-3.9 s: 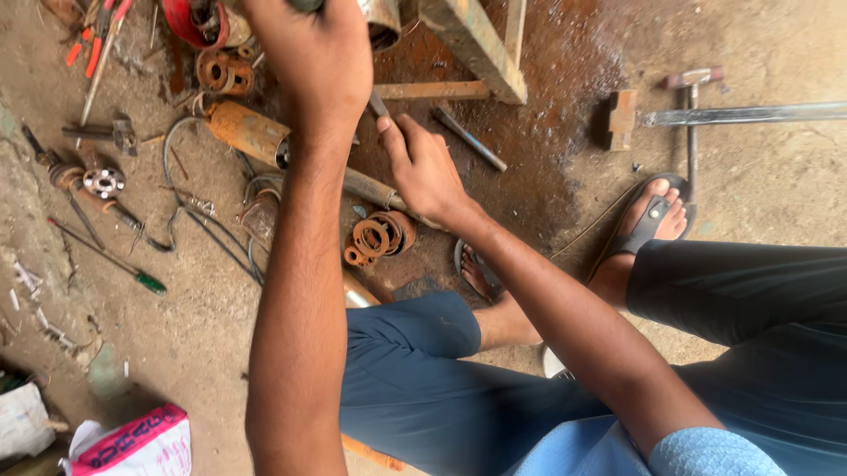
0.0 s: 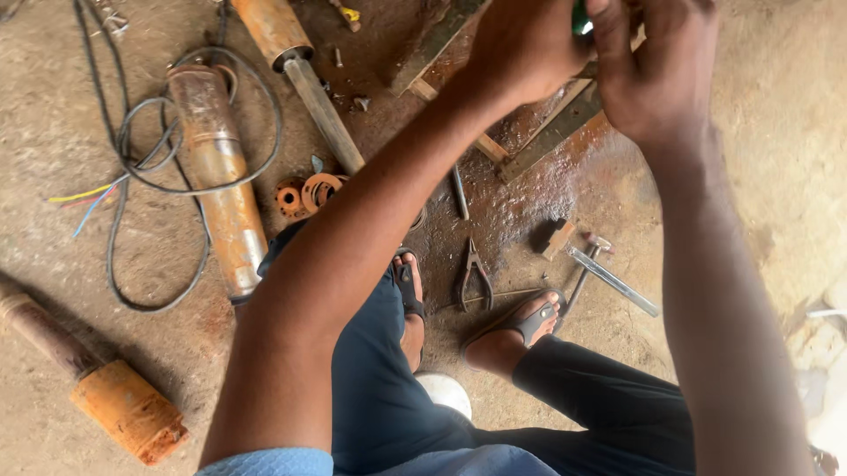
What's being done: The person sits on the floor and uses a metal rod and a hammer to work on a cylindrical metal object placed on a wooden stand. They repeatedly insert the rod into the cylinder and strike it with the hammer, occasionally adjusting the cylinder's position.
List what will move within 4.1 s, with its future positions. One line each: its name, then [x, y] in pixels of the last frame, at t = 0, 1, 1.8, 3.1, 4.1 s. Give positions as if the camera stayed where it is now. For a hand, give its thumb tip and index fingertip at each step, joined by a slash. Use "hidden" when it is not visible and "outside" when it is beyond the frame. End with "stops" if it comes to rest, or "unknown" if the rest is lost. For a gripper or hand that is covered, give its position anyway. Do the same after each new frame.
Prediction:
green-handled screwdriver: hidden outside [613, 3] [597, 4] [597, 7]
left hand: [599, 35]/[585, 10] [589, 31]/[564, 20] [612, 34]/[576, 10] [650, 4]/outside [547, 21]/outside

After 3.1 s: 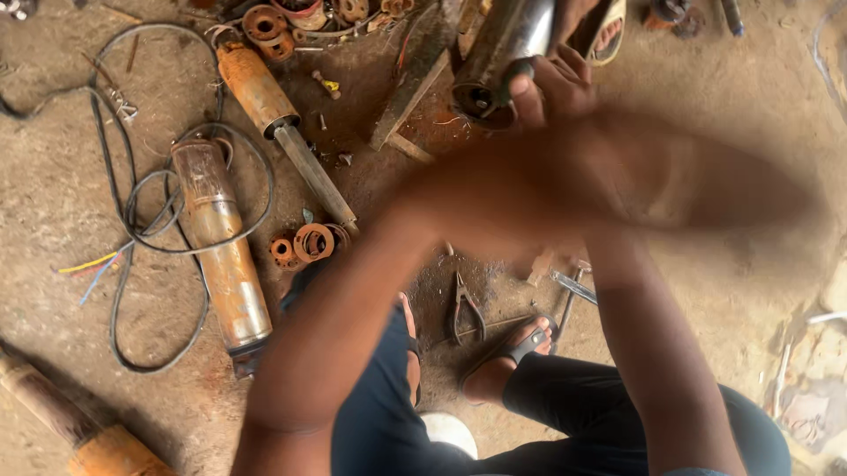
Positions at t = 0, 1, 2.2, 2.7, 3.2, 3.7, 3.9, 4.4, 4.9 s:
left hand: [527, 78]/outside [478, 94]/[444, 33] outside unknown
right hand: [520, 81]/[508, 90] [530, 78]/[515, 84] [523, 89]/[524, 89] [532, 69]/[523, 74] [517, 100]/[514, 75] [533, 83]/[508, 86] [533, 89]/[517, 85] [551, 68]/[535, 59] [557, 86]/[546, 68]

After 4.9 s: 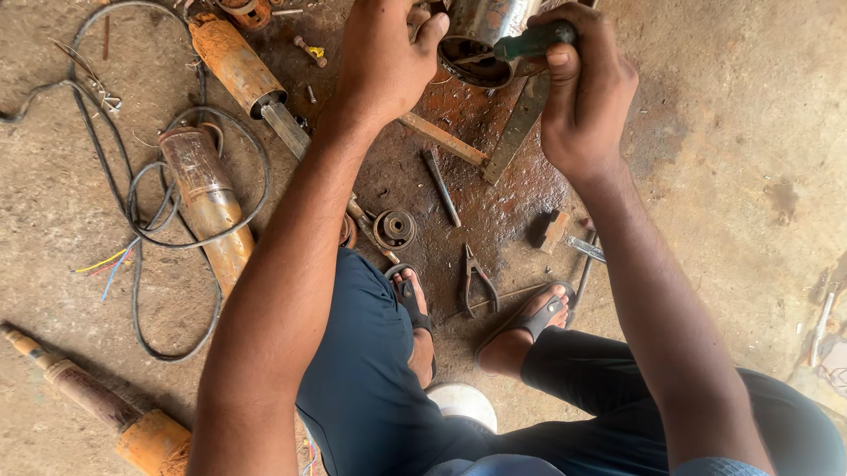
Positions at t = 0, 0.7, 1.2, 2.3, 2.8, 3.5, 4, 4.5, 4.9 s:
green-handled screwdriver: [513, 48] [508, 49] [514, 39] hidden hidden hidden hidden [471, 29] [486, 33]
shiny steel cylinder casing: [490, 29] [490, 29] [490, 29] hidden hidden outside outside outside outside
left hand: [439, 22]/outside [427, 32]/outside [439, 29]/[442, 10] [498, 54]/[502, 24] [493, 43]/[487, 24] [480, 41]/[468, 6] [489, 51]/[476, 28] [465, 30]/outside [416, 43]/[415, 0]
right hand: [559, 45]/[547, 21] [553, 55]/[549, 33] [563, 46]/[550, 29] outside [466, 74]/[490, 99] [431, 35]/[437, 42] outside [468, 52]/[496, 19] [516, 61]/[524, 26]

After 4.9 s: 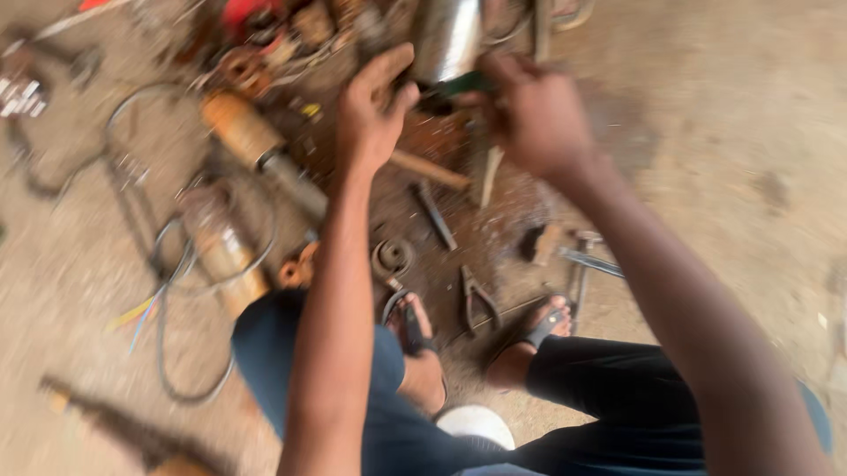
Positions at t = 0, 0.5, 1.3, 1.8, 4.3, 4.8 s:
green-handled screwdriver: [453, 86] [450, 98] [476, 81] [494, 85] hidden hidden
shiny steel cylinder casing: [447, 40] [447, 40] [517, 51] outside hidden hidden
left hand: [401, 103]/[396, 71] [386, 111]/[389, 88] [454, 107]/[457, 41] [480, 86]/[515, 16] unknown
right hand: [481, 103]/[482, 76] [472, 97]/[476, 85] [480, 88]/[484, 74] [488, 106]/[494, 75] [507, 164]/[515, 165] [528, 174]/[535, 175]

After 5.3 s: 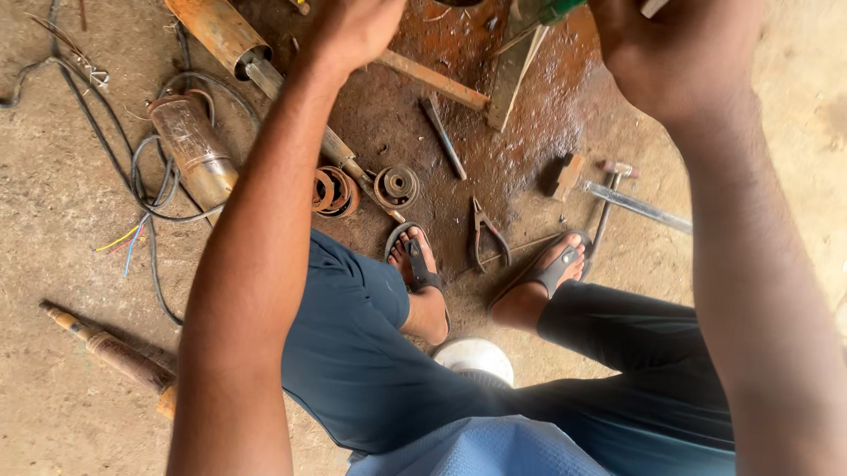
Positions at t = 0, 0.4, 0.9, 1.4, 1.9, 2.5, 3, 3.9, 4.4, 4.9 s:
green-handled screwdriver: [553, 11] outside outside outside outside outside outside outside outside outside
left hand: outside outside outside/[392, 3] outside outside outside outside outside outside outside

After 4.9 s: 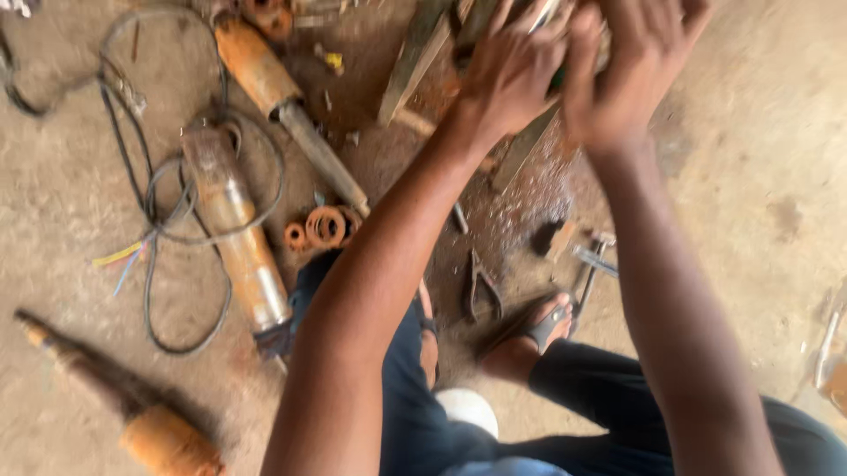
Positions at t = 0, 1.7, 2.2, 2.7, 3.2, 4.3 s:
green-handled screwdriver: [559, 79] [494, 129] [496, 113] [479, 95] [544, 145] [525, 140]
shiny steel cylinder casing: [510, 20] [540, 24] stops
left hand: [577, 88]/[554, 69] [436, 32]/[421, 15] unknown
right hand: [594, 13]/outside [483, 160]/[506, 124] [483, 156]/[503, 116] [469, 135]/[484, 96] [540, 164]/[549, 146] [527, 155]/[545, 153]

